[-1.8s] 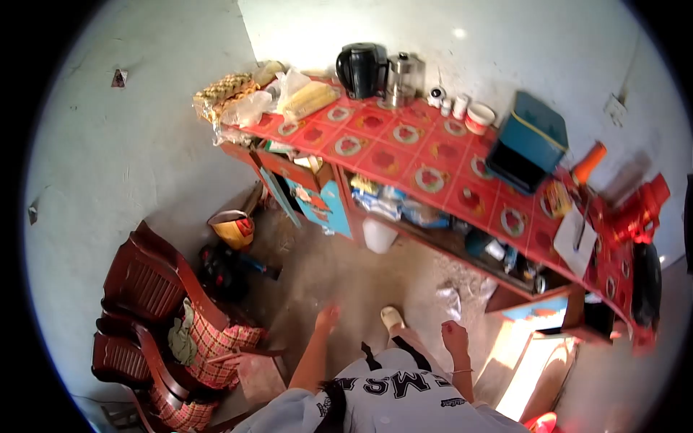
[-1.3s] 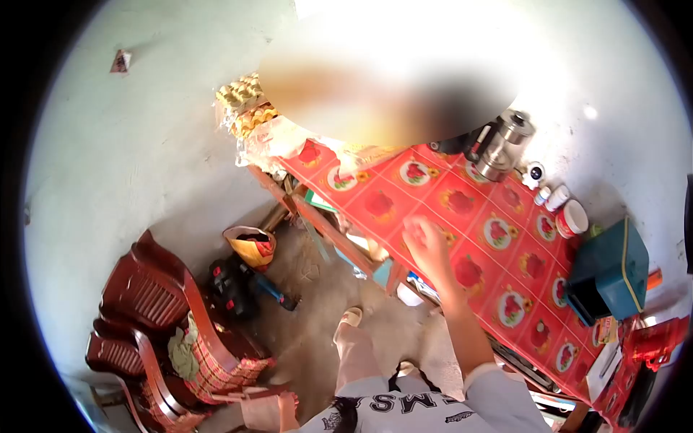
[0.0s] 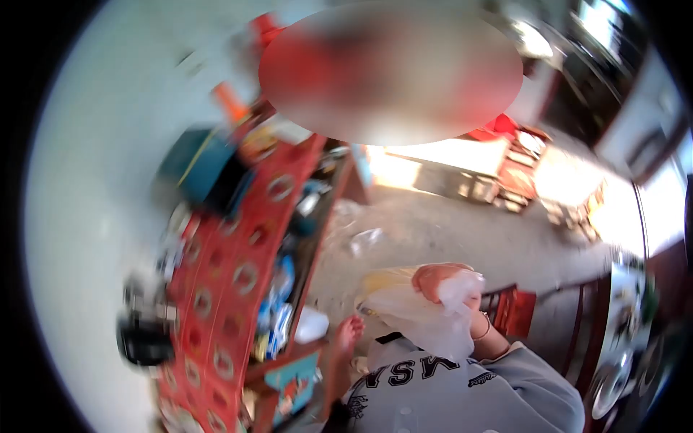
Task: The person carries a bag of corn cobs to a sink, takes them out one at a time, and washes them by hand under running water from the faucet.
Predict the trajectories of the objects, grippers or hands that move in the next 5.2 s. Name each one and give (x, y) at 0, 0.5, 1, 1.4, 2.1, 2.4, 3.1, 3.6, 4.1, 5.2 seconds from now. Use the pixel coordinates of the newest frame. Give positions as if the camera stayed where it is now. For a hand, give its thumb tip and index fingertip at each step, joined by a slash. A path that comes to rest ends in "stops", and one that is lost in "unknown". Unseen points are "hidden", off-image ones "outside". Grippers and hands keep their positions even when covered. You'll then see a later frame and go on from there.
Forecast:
clear plastic bag of corn cobs: (412, 303) (594, 184) (634, 172) (627, 130) (615, 91) (610, 78) (596, 57) (604, 68) (612, 78) (609, 78)
left hand: (347, 323)/(355, 321) (407, 243)/(406, 250) (557, 96)/(556, 97) (558, 148)/(557, 151) (613, 88)/(612, 87) (604, 73)/(606, 76) (590, 47)/(591, 51) (601, 56)/(600, 59) (613, 68)/(610, 68) (612, 75)/(610, 75)
right hand: (442, 303)/(436, 299) (622, 170)/(617, 179) (660, 162)/(656, 163) (625, 98)/(624, 101) (626, 79)/(625, 82) (622, 69)/(620, 70) (609, 59)/(607, 57) (616, 75)/(614, 74) (618, 82)/(617, 81) (614, 78)/(614, 79)

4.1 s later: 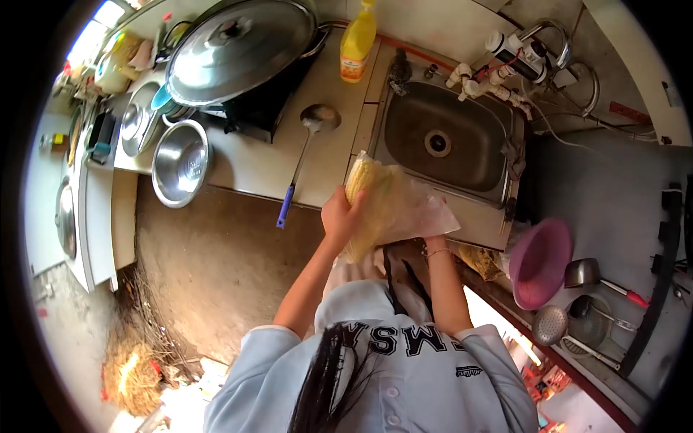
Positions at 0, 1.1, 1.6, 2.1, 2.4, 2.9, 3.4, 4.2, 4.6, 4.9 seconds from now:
clear plastic bag of corn cobs: (388, 206) (352, 186) (360, 184) stops
husked yellow corn cob with dark tip: hidden hidden (439, 200) (530, 175) (528, 166) (503, 152) (489, 151) (468, 147) (482, 130) (493, 121)
left hand: (363, 193)/(348, 199) (339, 150)/(327, 151) (328, 145)/(316, 150) (501, 191)/(501, 149) (520, 196)/(510, 173) (504, 183)/(489, 171) (492, 179)/(479, 165) (477, 160)/(464, 155) (493, 145)/(478, 136) (505, 139)/(490, 128)
right hand: (432, 200)/(423, 194) (380, 171)/(376, 171) (453, 204)/(462, 197) (564, 174)/(557, 162) (569, 156)/(542, 141) (519, 130)/(508, 122) (514, 116)/(511, 119) (499, 115)/(494, 124) (556, 63)/(559, 67) (546, 50)/(553, 54)

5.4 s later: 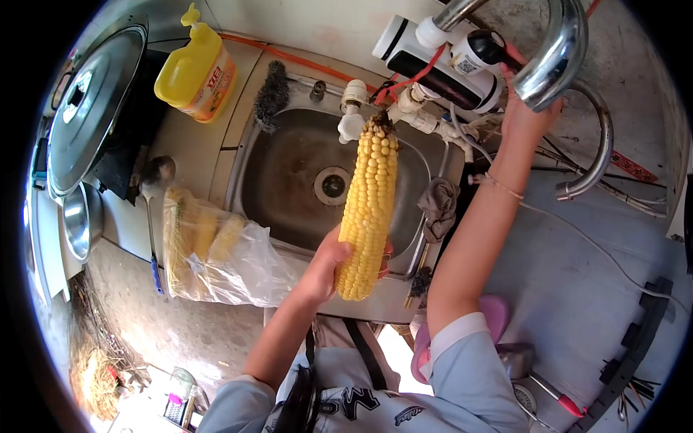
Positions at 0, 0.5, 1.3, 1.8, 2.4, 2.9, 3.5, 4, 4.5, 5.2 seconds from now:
husked yellow corn cob with dark tip: (367, 208) (344, 191) (311, 181) (325, 181) (395, 176) (403, 148) (415, 167) (433, 176) (439, 182) (449, 178)
black faucet lever: (513, 63) (518, 81) stops
left hand: (348, 240)/(381, 220) (337, 215)/(348, 199) (304, 204)/(318, 192) (307, 204)/(337, 189) (365, 189)/(387, 191) (383, 207)/(369, 161) (347, 168)/(361, 172) (363, 174)/(366, 170) (396, 195)/(396, 182) (413, 196)/(399, 186)
right hand: (547, 63)/(535, 57) (470, 155)/(456, 140) (387, 177)/(392, 159) (399, 126)/(381, 126) (440, 151)/(372, 153) (449, 140)/(395, 133) (473, 145)/(416, 126) (488, 169)/(435, 138) (511, 197)/(456, 146) (504, 194)/(463, 145)

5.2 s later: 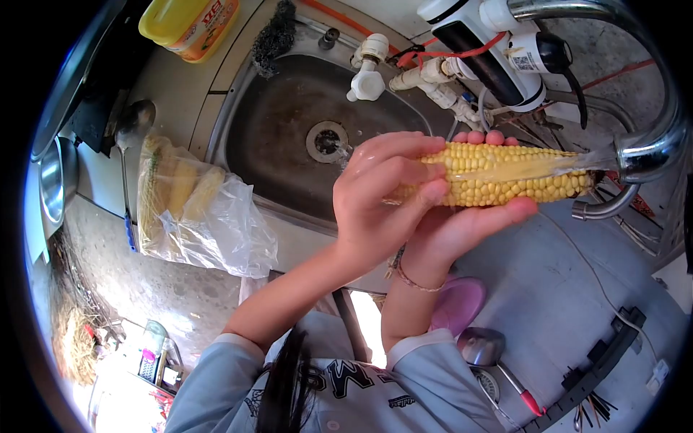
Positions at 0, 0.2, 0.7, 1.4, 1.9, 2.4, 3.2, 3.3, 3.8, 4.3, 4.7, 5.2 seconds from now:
husked yellow corn cob with dark tip: (487, 175) (484, 172) (460, 156) (437, 142) (420, 152) (423, 188) (456, 175) (460, 178) (460, 183) (461, 190) (478, 201) (471, 205)
left hand: (442, 187)/(429, 172) (392, 116)/(399, 123) (414, 163)/(400, 147) (393, 218)/(372, 150) (397, 216)/(373, 144) (392, 202)/(388, 217) (411, 180)/(401, 142) (404, 170)/(406, 147) (373, 157)/(370, 155) (346, 135)/(366, 152) (400, 183)/(401, 168) (349, 132)/(363, 147)
right hand: (544, 212)/(502, 138) (529, 211)/(498, 141) (437, 178)/(490, 132) (467, 154)/(428, 110) (481, 133)/(427, 111) (467, 214)/(464, 164) (462, 173)/(482, 136) (457, 172)/(484, 140) (452, 178)/(480, 141) (464, 190)/(487, 155) (461, 187)/(486, 159) (490, 211)/(510, 169)

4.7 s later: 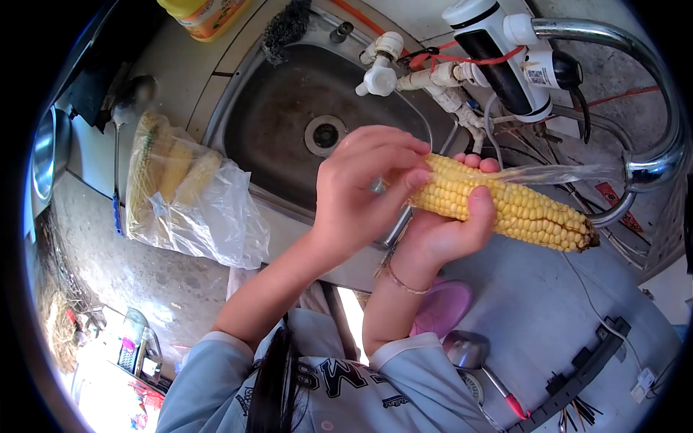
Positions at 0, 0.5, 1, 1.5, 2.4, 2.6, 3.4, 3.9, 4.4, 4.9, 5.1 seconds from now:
husked yellow corn cob with dark tip: (489, 202) (483, 205) (490, 206) (482, 192) (473, 176) (478, 177) (486, 182) (471, 193) (455, 183) (486, 203) (476, 201)
left hand: (416, 178)/(420, 163) (371, 123)/(381, 140) (409, 169)/(406, 164) (410, 175)/(400, 149) (400, 145)/(392, 144) (415, 153)/(416, 137) (426, 158)/(422, 144) (430, 164)/(413, 146) (374, 92)/(380, 92) (441, 154)/(436, 153) (414, 126)/(417, 127)
right hand: (476, 188)/(497, 163) (504, 211)/(520, 175) (503, 198)/(520, 178) (529, 209)/(515, 171) (515, 202)/(505, 163) (511, 197)/(500, 158) (506, 197)/(499, 158) (502, 212)/(487, 166) (488, 209)/(479, 157) (485, 194)/(494, 166) (498, 217)/(505, 178)

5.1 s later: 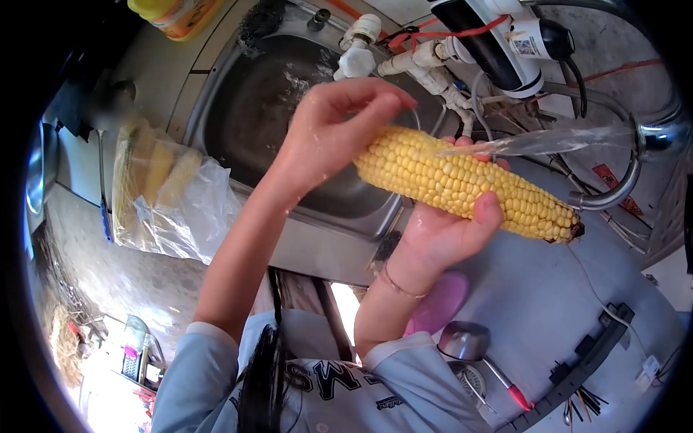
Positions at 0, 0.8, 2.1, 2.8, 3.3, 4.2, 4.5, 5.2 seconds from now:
husked yellow corn cob with dark tip: (463, 182) (468, 188) (476, 222) (474, 226) (472, 211) (477, 200) (462, 186) (398, 161)
left hand: (389, 104)/(395, 105) (395, 105)/(401, 121) (413, 74)/(454, 92) (361, 104)/(407, 88) (304, 117)/(369, 106) (309, 125)/(383, 138) (330, 123)/(356, 111) (345, 204)/(344, 138)
right hand: (489, 198)/(495, 155) (479, 197)/(502, 161) (511, 234)/(510, 210) (506, 232)/(502, 215) (506, 213)/(496, 192) (508, 202)/(513, 183) (530, 216)/(502, 167) (490, 163)/(456, 121)

